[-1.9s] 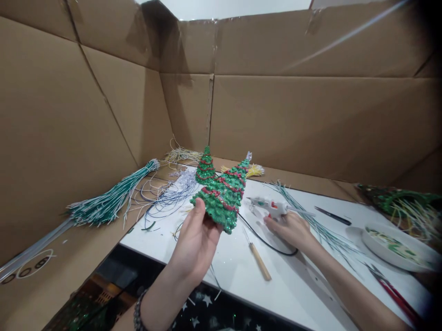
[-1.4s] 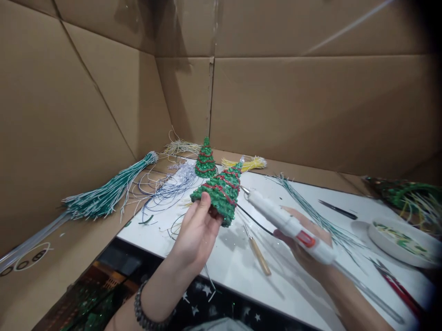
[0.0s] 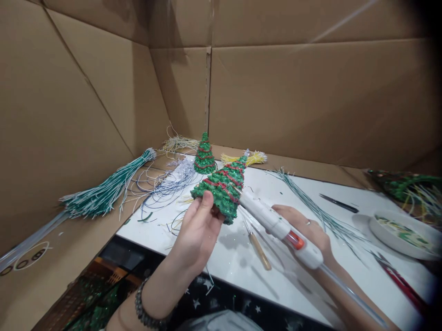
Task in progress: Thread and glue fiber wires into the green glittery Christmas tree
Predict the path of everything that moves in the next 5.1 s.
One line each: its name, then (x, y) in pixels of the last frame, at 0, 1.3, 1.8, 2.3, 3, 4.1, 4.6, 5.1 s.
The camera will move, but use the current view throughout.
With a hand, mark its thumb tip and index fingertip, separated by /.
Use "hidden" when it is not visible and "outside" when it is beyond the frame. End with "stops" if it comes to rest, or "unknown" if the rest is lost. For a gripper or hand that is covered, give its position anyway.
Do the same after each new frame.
white hot glue gun: (286, 232) (288, 233) (305, 228) (296, 194) (280, 203) (288, 207) stops
left hand: (214, 188)/(215, 175) (214, 190)/(215, 176) (203, 185)/(212, 175) (203, 193)/(207, 176) (195, 196)/(203, 178) (196, 190)/(202, 173) (196, 193)/(203, 175) (193, 193)/(201, 176)
right hand: (278, 224)/(265, 222) (277, 223)/(267, 220) (281, 221)/(275, 206) (282, 197)/(280, 206) (300, 194)/(287, 192) outside (295, 183)/(300, 199) (342, 139)/(321, 116)

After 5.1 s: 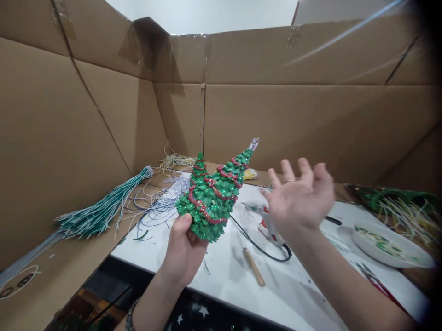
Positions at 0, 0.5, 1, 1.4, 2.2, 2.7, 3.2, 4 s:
right hand: (306, 163)/(292, 144) (307, 177)/(258, 190) (243, 213)/(253, 242) (242, 195)/(232, 169) (236, 205)/(219, 187) (233, 203)/(225, 201) (322, 183)/(309, 212) (245, 192)/(262, 158)

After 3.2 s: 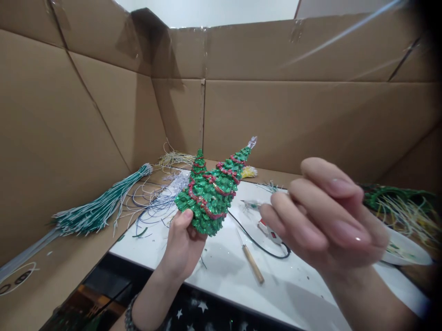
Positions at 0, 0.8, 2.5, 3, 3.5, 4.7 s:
green glittery Christmas tree with clear star topper: (213, 193) (212, 194) (216, 207) stops
left hand: (191, 204)/(198, 191) (189, 204)/(198, 188) (218, 231)/(209, 211) unknown
right hand: (326, 179)/(311, 209) (245, 189)/(264, 154) (219, 217)/(229, 188) (218, 227)/(228, 190) (215, 220)/(226, 180) (215, 213)/(230, 184)

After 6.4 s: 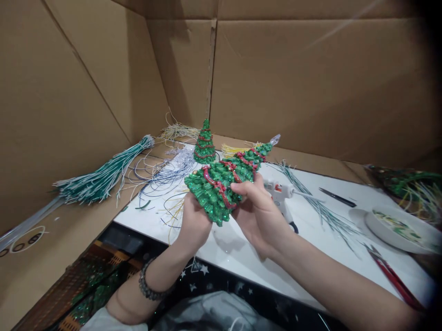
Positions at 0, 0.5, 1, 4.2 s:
green glittery Christmas tree with clear star topper: (224, 181) (225, 184) (227, 184) (246, 173)
left hand: (225, 196)/(218, 177) (222, 199)/(215, 180) (239, 204)/(228, 190) unknown
right hand: (231, 182)/(245, 170) (231, 186)/(245, 169) (231, 187)/(248, 172) (248, 177)/(267, 159)

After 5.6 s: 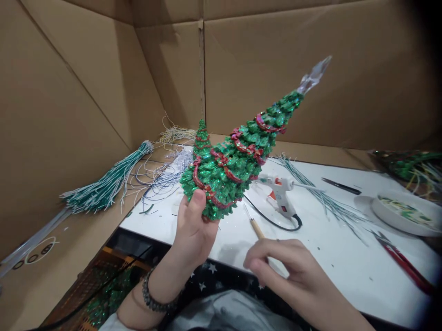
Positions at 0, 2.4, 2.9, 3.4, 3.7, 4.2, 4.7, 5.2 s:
green glittery Christmas tree with clear star topper: (231, 164) (227, 162) (228, 162) (228, 162) (228, 163) (228, 162) (236, 166) (249, 171)
wooden-handled awl: (258, 233) hidden (291, 288) (291, 290) (285, 290) (283, 294) (306, 266) (306, 225)
left hand: (194, 183)/(202, 165) (200, 185)/(205, 166) (206, 187)/(207, 166) (208, 188)/(209, 170) (209, 188)/(212, 172) (210, 189)/(211, 171) (210, 191)/(213, 171) (209, 195)/(219, 177)

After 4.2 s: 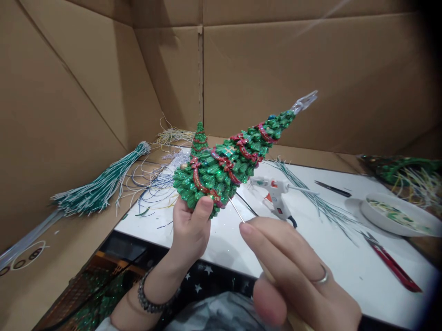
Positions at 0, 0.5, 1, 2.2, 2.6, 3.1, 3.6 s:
green glittery Christmas tree with clear star topper: (227, 165) (235, 169) (247, 175) (236, 171) (235, 170) (243, 174) (242, 172)
wooden-handled awl: (282, 294) (303, 267) (301, 227) (304, 274) (274, 278) (316, 250) (311, 279)
left hand: (209, 192)/(210, 174) (209, 194)/(212, 174) (209, 198)/(218, 180) (206, 192)/(209, 172) (212, 193)/(216, 182) (213, 195)/(215, 176) (211, 195)/(216, 177)
right hand: (254, 288)/(244, 230) (333, 280)/(265, 230) (336, 204)/(284, 217) (344, 308)/(272, 237) (268, 303)/(249, 238) (330, 228)/(278, 232) (349, 303)/(278, 241)

